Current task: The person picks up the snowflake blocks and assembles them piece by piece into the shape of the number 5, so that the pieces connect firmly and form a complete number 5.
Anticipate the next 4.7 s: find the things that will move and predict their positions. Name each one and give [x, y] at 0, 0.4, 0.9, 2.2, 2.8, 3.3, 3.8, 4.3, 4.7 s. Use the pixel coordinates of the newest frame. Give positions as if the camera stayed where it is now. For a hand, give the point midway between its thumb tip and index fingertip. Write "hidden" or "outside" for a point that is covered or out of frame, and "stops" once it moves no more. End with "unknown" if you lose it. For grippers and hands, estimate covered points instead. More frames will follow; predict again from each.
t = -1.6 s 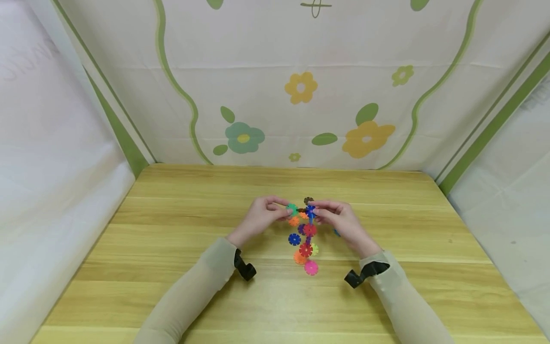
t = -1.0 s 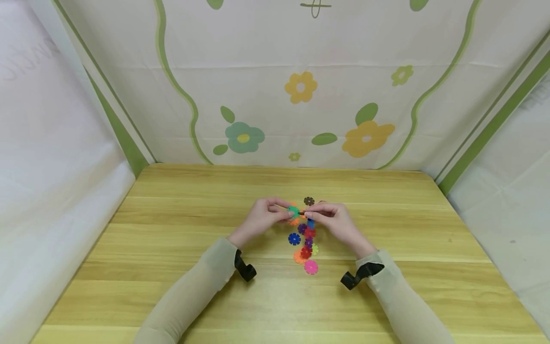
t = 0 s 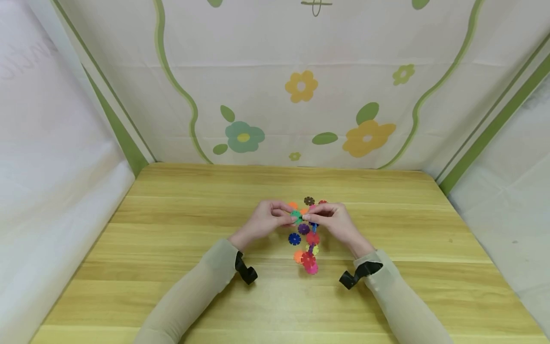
multicolored snowflake block assembly: [313, 238] [311, 233] [310, 231] [321, 229] [321, 229] [321, 230] [320, 231] stops
green snowflake block: [297, 217] [294, 212] [293, 211] [304, 209] [305, 208] [304, 209] [302, 211] stops
orange snowflake block: [295, 222] [295, 222] [295, 222] [294, 220] [291, 209] [290, 210] [291, 212] stops
right hand: [306, 216] [306, 213] [307, 213] [318, 211] [319, 212] [318, 213] [313, 207] [305, 215] [303, 216]

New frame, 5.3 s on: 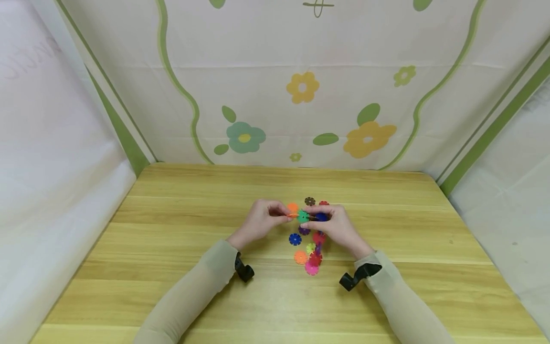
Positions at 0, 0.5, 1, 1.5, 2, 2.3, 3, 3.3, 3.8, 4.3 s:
green snowflake block: [303, 217] [303, 219] [312, 214] [311, 215] [312, 215] [314, 214] [312, 217] [311, 216] [310, 217] hidden
orange snowflake block: [293, 216] [293, 217] [301, 212] [301, 212] [302, 212] [304, 212] [302, 215] [302, 216] stops
orange snowflake block: [293, 207] [293, 207] [293, 207] [293, 206] [294, 207] [292, 206] [291, 215] [291, 216] stops
left hand: [292, 220] [294, 220] [292, 207] [295, 207] [295, 209] [292, 207] [289, 214] [289, 215] [290, 217] [291, 219]

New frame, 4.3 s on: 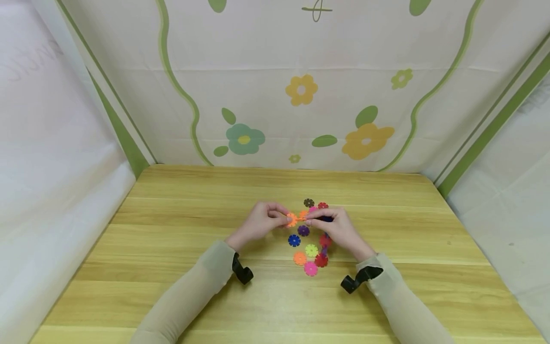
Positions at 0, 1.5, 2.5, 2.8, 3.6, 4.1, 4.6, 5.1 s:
multicolored snowflake block assembly: [325, 238] [313, 206] [284, 192] [277, 194] [272, 193] stops
green snowflake block: hidden [297, 209] [279, 206] [274, 208] [270, 204] stops
orange snowflake block: [302, 220] [289, 212] [276, 215] [274, 217] [270, 211] stops
orange snowflake block: [291, 220] [281, 215] [273, 224] [272, 227] [268, 221] stops
left hand: [290, 220] [279, 214] [271, 229] [271, 231] [268, 224] stops
right hand: [307, 221] [316, 222] [297, 198] [292, 195] [287, 194] [300, 200] [306, 215] [303, 215]

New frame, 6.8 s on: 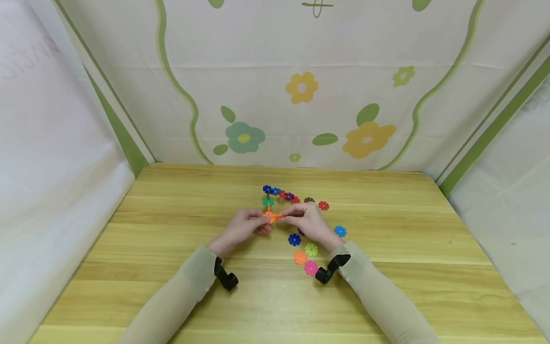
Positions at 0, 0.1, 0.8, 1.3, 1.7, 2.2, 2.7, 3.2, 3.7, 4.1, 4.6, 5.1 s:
red snowflake block: [323, 205] [323, 205] [323, 205] [324, 205] [323, 204] [323, 204] [305, 210] [293, 214] stops
right hand: [280, 219] [280, 218] [320, 199] [324, 204] [324, 207] [324, 204] [307, 209] [295, 212] [290, 215] stops

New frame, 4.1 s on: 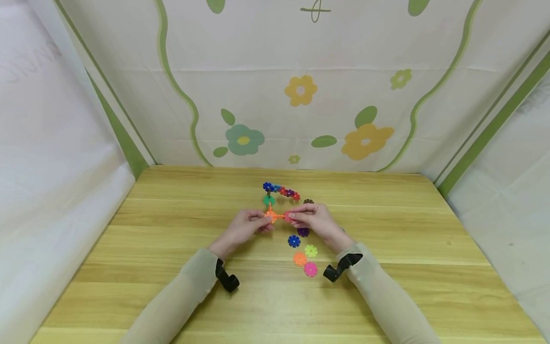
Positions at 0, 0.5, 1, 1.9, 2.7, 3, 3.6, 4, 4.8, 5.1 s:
multicolored snowflake block assembly: [271, 188] [271, 189] [269, 191] [271, 207] [276, 237] [276, 236] [275, 234] [272, 235] stops
green snowflake block: [269, 201] [269, 202] [268, 202] hidden [275, 238] [275, 236] [274, 234] [271, 235] stops
orange snowflake block: [271, 208] [271, 209] [271, 209] hidden [283, 236] [283, 234] [281, 231] [279, 232] [279, 236] [279, 237]
orange snowflake block: [271, 217] [272, 218] [272, 216] [279, 226] [292, 234] [292, 229] [290, 226] [288, 228] [286, 234] [287, 235]
orange snowflake block: [279, 217] [280, 218] [280, 216] [286, 220] [290, 225] [289, 221] [287, 218] [284, 219] [285, 224] [286, 225]
purple snowflake block: [302, 232] [302, 232] [302, 232] [302, 232] [302, 232] [302, 232] [303, 231] [304, 228] [294, 207] [293, 207]
left hand: [271, 222] [271, 223] [273, 222] [271, 214] [286, 220] [284, 217] [280, 213] [280, 213] [282, 218] [283, 218]
right hand: [290, 215] [290, 216] [290, 212] [293, 210] [290, 210] [297, 203] [304, 231] [305, 230] [297, 206] [295, 206]

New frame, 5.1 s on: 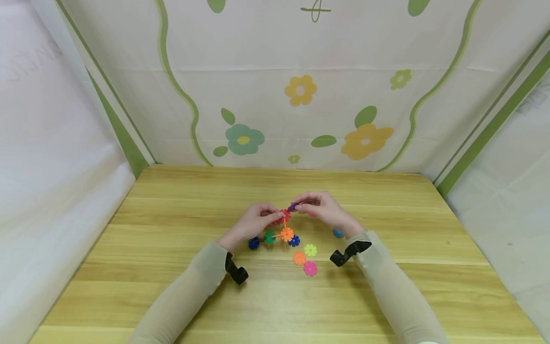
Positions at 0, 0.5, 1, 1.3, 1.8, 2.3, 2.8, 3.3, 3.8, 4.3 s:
dark blue snowflake block: [294, 241] [294, 241] [294, 241] [294, 241] [294, 241] [294, 241] [294, 240] [295, 234] [301, 201] [295, 199]
right hand: [295, 206] [291, 204] [289, 204] [287, 204] [293, 212] [292, 236] [291, 242] [294, 234] [302, 200] [295, 196]

